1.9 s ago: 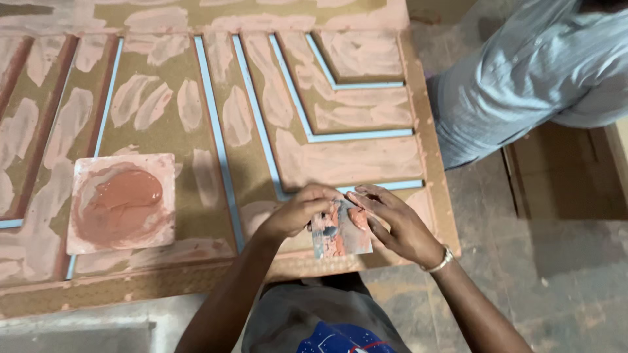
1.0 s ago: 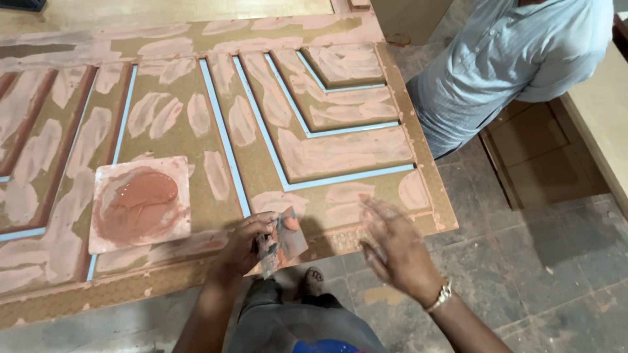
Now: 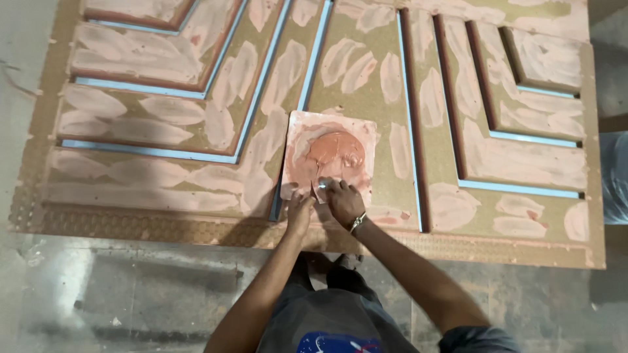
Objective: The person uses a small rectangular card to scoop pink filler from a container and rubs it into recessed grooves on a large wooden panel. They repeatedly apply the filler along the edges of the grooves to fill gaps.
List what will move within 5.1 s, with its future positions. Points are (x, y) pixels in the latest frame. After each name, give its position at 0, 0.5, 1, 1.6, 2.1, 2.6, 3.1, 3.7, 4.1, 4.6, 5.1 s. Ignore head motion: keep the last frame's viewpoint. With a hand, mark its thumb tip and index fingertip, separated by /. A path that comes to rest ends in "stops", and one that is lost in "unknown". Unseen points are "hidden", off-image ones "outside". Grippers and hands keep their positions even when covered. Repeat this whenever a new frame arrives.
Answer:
small rectangular filler-smeared scraper card: (322, 183) (332, 180) (314, 183) (332, 175) (410, 181) (439, 213) (475, 225) outside outside outside outside
left hand: (312, 198)/(310, 191) (302, 193)/(305, 189) (297, 192)/(300, 186) (299, 191)/(301, 186) (349, 179)/(350, 164) (451, 217)/(454, 143) (507, 228)/(495, 179) outside outside outside outside
right hand: (331, 198)/(330, 193) (342, 188)/(336, 181) (323, 189)/(316, 176) (338, 187)/(338, 183) (428, 183)/(418, 171) (455, 220)/(448, 197) (491, 232)/(484, 214) outside outside outside outside

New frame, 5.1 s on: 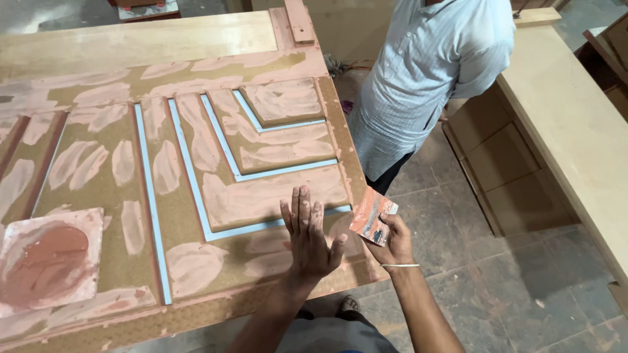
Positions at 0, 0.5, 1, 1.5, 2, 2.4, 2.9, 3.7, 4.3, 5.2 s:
small rectangular filler-smeared scraper card: (373, 217) (367, 217) (360, 199) (360, 228) (327, 276) (343, 275) (368, 245) (348, 188) (331, 125) (327, 117)
left hand: (342, 233)/(320, 200) (342, 241)/(317, 203) (337, 237)/(323, 218) (338, 234)/(347, 230) (315, 262)/(330, 257) (329, 261)/(342, 250) (353, 232)/(361, 230) (335, 180)/(342, 175) (319, 126)/(321, 119) (315, 119)/(317, 109)
right hand: (385, 215)/(372, 204) (379, 215)/(365, 205) (375, 196)/(356, 188) (385, 200)/(370, 174) (367, 257)/(323, 242) (366, 282)/(336, 248) (407, 228)/(379, 209) (374, 188)/(358, 180) (310, 76)/(299, 73) (314, 84)/(307, 84)

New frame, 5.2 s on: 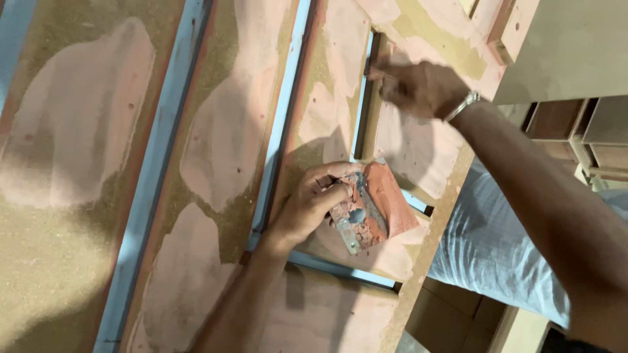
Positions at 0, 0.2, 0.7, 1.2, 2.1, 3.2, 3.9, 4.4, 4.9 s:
small rectangular filler-smeared scraper card: (372, 208) (373, 207) (375, 206) (364, 182) (340, 170) (360, 310) outside outside outside
left hand: (348, 189)/(363, 169) (349, 190)/(365, 172) (351, 190)/(366, 172) (337, 167)/(351, 150) (314, 163)/(327, 143) (345, 272)/(365, 257) outside outside outside
right hand: (388, 94)/(373, 77) (383, 123)/(358, 106) (395, 63)/(380, 30) (404, 99)/(378, 78) (388, 148)/(360, 110) (414, 321)/(399, 271) outside outside outside

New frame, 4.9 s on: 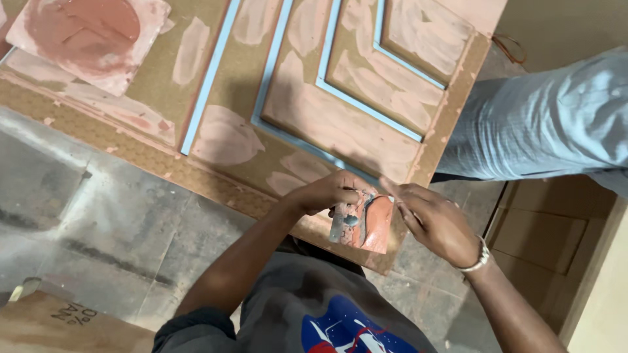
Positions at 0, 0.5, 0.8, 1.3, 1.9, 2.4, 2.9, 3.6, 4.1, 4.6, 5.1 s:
small rectangular filler-smeared scraper card: (361, 221) (360, 217) (400, 215) (408, 217) (379, 214) (377, 214) (375, 191) (357, 135) (358, 100) (371, 80) (382, 100)
left hand: (356, 202)/(372, 205) (354, 191)/(365, 187) (386, 198)/(395, 186) (388, 204)/(394, 190) (362, 215)/(371, 204) (357, 210)/(364, 187) (354, 183)/(359, 166) (341, 135)/(345, 118) (340, 91)/(343, 76) (355, 75)/(353, 63) (366, 100)/(362, 88)
right hand: (401, 212)/(385, 180) (412, 220)/(385, 191) (454, 201)/(422, 183) (458, 208)/(428, 198) (443, 188)/(420, 195) (440, 202)/(423, 184) (426, 133)/(401, 110) outside/(346, 27) outside (393, 49)/(376, 46) (354, 58)/(353, 55)

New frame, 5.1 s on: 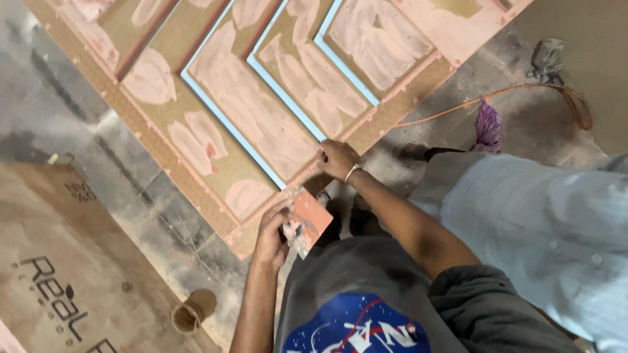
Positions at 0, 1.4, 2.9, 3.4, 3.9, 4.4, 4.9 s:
small rectangular filler-smeared scraper card: (304, 223) (299, 201) (300, 197) (298, 203) (302, 197) (300, 197) (310, 196)
left hand: (288, 218)/(295, 203) (288, 188)/(301, 176) (288, 185)/(298, 173) (287, 187)/(297, 177) (290, 184)/(300, 173) (288, 184)/(299, 172) (296, 181)/(309, 171)
right hand: (322, 159)/(322, 156) (323, 166)/(324, 159) (320, 167)/(326, 156) (318, 168)/(320, 157) (323, 163)/(324, 145) (319, 161)/(322, 146) (342, 151)/(347, 131)

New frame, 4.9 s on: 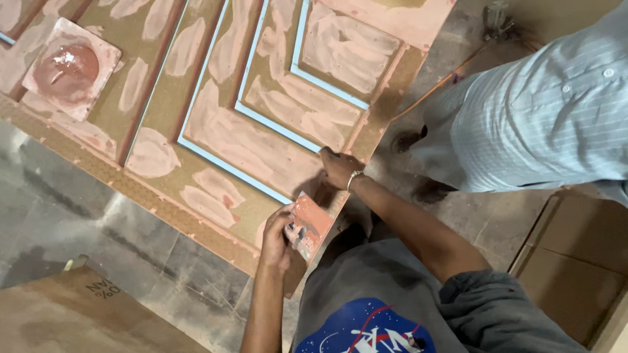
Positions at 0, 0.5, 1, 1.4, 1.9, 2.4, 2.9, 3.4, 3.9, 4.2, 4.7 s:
small rectangular filler-smeared scraper card: (307, 226) (309, 220) (311, 220) (317, 214) (308, 232) (296, 238) (299, 248) (323, 243) (328, 226) (311, 219) (316, 230)
left hand: (289, 216)/(298, 203) (293, 212)/(302, 199) (296, 213)/(303, 199) (300, 205)/(307, 193) (296, 223)/(301, 211) (282, 230)/(291, 213) (288, 231)/(298, 220) (306, 227)/(314, 215) (303, 220)/(307, 209) (293, 223)/(295, 215) (299, 233)/(295, 219)
right hand: (325, 173)/(324, 153) (326, 175)/(321, 155) (323, 181)/(313, 155) (325, 158)/(330, 152) (337, 175)/(332, 145) (332, 202)/(318, 163) (360, 232)/(326, 220) (357, 230)/(319, 224) (343, 229)/(306, 240) (329, 225)/(298, 231) (309, 219)/(287, 236)

